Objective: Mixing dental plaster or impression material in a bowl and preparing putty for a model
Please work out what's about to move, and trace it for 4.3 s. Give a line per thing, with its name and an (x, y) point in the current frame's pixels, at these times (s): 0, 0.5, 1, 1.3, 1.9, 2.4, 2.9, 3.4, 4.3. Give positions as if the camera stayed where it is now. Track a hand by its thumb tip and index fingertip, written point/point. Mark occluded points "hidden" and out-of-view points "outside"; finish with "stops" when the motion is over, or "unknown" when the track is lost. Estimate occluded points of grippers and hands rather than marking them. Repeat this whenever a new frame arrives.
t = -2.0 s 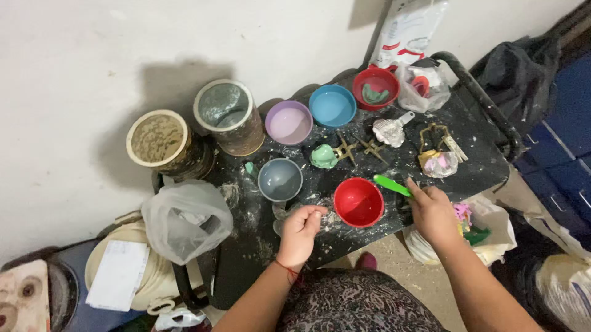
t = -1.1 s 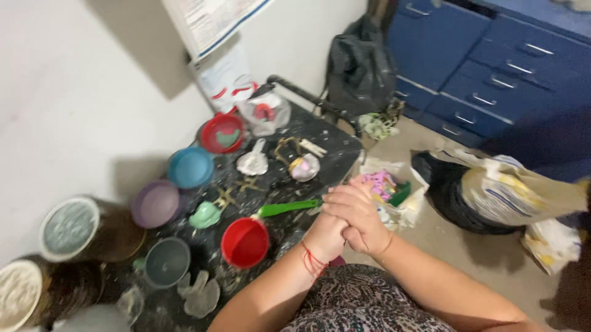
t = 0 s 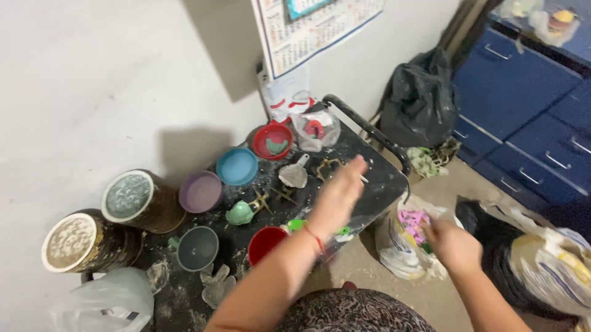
white and red powder bag: (288, 95) (288, 105) (248, 74) (170, 90) (317, 171) (320, 203) (307, 213) (299, 215) (295, 210)
left hand: (358, 178)/(357, 155) (269, 72)/(265, 61) (217, 46)/(209, 48) (123, 71)/(116, 76) (220, 200)/(219, 211) (262, 239)/(254, 244) (261, 249)/(256, 249) (258, 249)/(248, 260) (258, 250)/(247, 263)
right hand: (423, 234)/(432, 233) (448, 267)/(444, 243) (433, 240)/(432, 233) (369, 215)/(375, 229) (323, 233)/(302, 218) (358, 208)/(353, 197) (345, 209)/(337, 190) (335, 208)/(322, 184) (334, 201)/(321, 178)

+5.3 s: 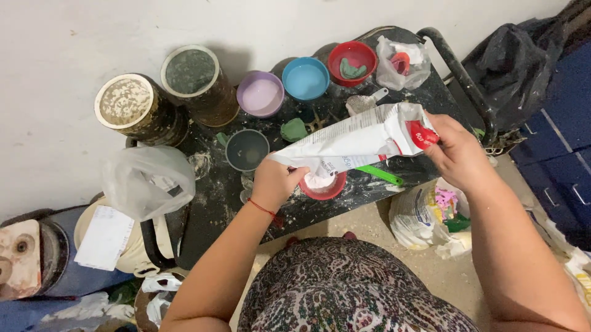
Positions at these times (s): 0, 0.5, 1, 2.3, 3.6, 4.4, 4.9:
white and red powder bag: (358, 140) (362, 137) (363, 135) (413, 0) outside stops
green dental model on brass articulator: (296, 129) (296, 129) (296, 129) (296, 129) (297, 133) (306, 77) (306, 84)
left hand: (307, 170)/(280, 183) (308, 163)/(291, 171) (307, 163)/(289, 168) outside (261, 240)/(264, 237) (266, 241)/(272, 238) (262, 246)/(268, 242)
right hand: (423, 142)/(420, 114) (418, 146)/(423, 144) (417, 149)/(423, 149) (477, 226)/(474, 212) (320, 127)/(331, 123) (328, 64)/(335, 60) (323, 74)/(331, 63)

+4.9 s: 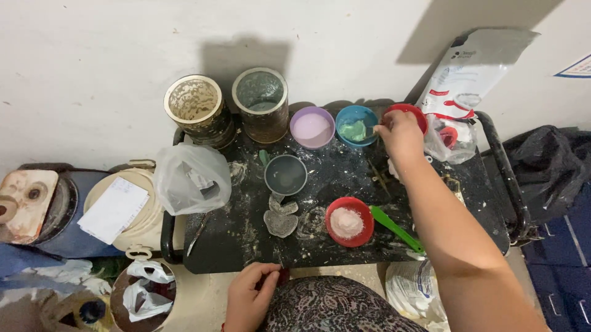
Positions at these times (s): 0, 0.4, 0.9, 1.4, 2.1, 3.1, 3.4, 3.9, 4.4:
red mixing bowl: (349, 222) (349, 222) (349, 222) (351, 221) (367, 228) (362, 233) (360, 232) (321, 244) (309, 240)
purple bowl: (312, 127) (312, 127) (328, 136) (404, 197) (410, 218) (407, 217) (406, 212) (327, 148) (314, 130)
left hand: (275, 272)/(280, 269) (283, 270)/(287, 267) (333, 240)/(322, 219) (336, 232)/(328, 212) (351, 228)/(350, 215) (344, 230)/(346, 215) (341, 229)/(344, 215) (302, 244)/(308, 228) (289, 241)/(295, 221)
right hand: (375, 126)/(385, 119) (321, 159)/(325, 137) (338, 166)/(343, 159) (410, 232)/(416, 221) (422, 253)/(430, 249) (424, 250)/(423, 250) (418, 247)/(421, 240) (332, 172)/(339, 168) (363, 175)/(369, 155)

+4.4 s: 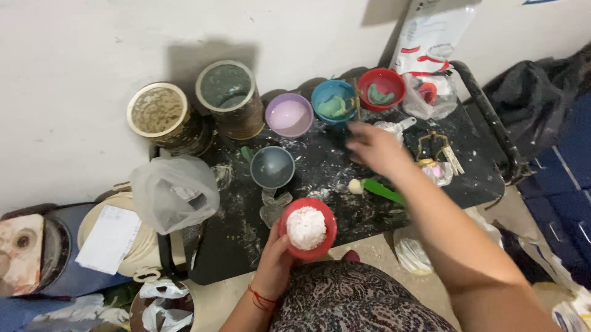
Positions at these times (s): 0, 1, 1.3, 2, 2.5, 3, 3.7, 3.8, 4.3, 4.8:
green spatula: (382, 191) (381, 209) (371, 207) (359, 209) (361, 227) (358, 226) (365, 233) (362, 222) (366, 213) (366, 209)
red mixing bowl: (307, 228) (358, 208) (359, 208) (352, 212) (348, 210) (352, 213) stops
left hand: (288, 234)/(291, 211) (334, 192)/(359, 186) (332, 190)/(355, 184) (330, 188)/(353, 186) (324, 187)/(345, 184) (334, 187)/(355, 187) stops
right hand: (349, 151)/(351, 129) (390, 200)/(390, 205) (391, 203)/(389, 210) (381, 200)/(380, 210) (383, 210)/(383, 219) (377, 209)/(377, 220) (383, 217)/(382, 228) (377, 207)/(378, 218) (376, 198)/(378, 208) (374, 196)/(380, 207)

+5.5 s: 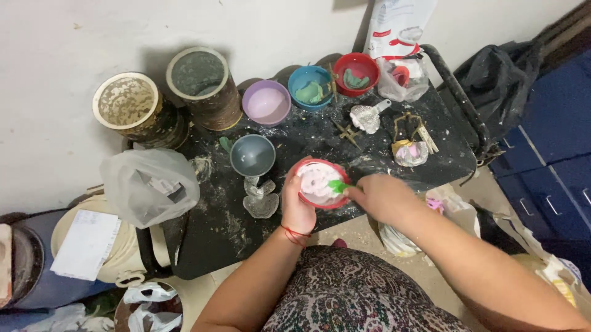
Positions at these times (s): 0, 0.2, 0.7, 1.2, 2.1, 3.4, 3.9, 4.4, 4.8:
green spatula: (341, 187) (343, 195) (318, 217) (324, 198) (357, 199) (327, 222) (314, 196) (355, 175) (338, 191)
red mixing bowl: (321, 184) (314, 182) (284, 204) (289, 188) (321, 184) (295, 202) (293, 189) (338, 186) (334, 189)
purple bowl: (266, 102) (266, 102) (266, 105) (307, 118) (343, 143) (273, 111) (264, 101) stops
left hand: (300, 176)/(308, 159) (290, 177)/(296, 159) (249, 199)/(270, 181) (259, 183)/(272, 168) (295, 171)/(307, 157) (264, 191)/(288, 182) (267, 181)/(281, 168) (322, 170)/(332, 156) (316, 172)/(330, 156)
right hand: (343, 192)/(361, 197) (338, 186)/(341, 173) (274, 133)/(277, 118) (328, 150)/(331, 139) (370, 171)/(367, 171) (285, 132)/(288, 126) (312, 197)/(317, 179) (366, 180)/(377, 185) (358, 196)/(359, 198)

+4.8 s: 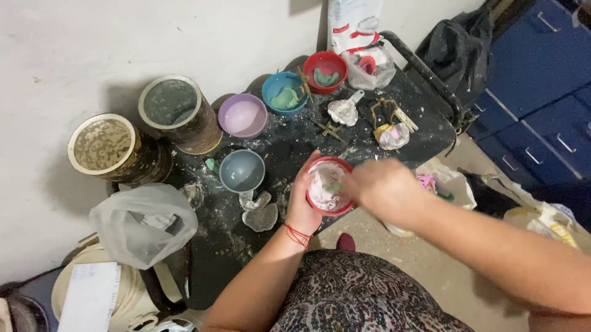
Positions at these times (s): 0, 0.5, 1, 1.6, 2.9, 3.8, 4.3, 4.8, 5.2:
green spatula: (334, 187) (323, 195) (335, 188) (362, 171) (378, 153) (375, 150) (378, 158) (361, 190) (384, 168)
red mixing bowl: (330, 186) (319, 188) (324, 174) (357, 163) (358, 163) (374, 177) (380, 182) (356, 170) (355, 166)
left hand: (309, 174)/(319, 155) (296, 175)/(309, 155) (306, 165)/(308, 143) (343, 156)/(341, 135) (358, 156)/(351, 138) (372, 156)/(368, 148) (369, 161)/(371, 157) (343, 160)/(338, 146) (341, 156)/(338, 144)
right hand: (354, 188)/(355, 190) (341, 197)/(347, 200) (354, 190)/(361, 195) (378, 172)/(381, 173) (384, 158)/(391, 161) (385, 152)/(383, 145) (394, 153)/(391, 148) (369, 196)/(368, 206) (393, 184)/(381, 170)

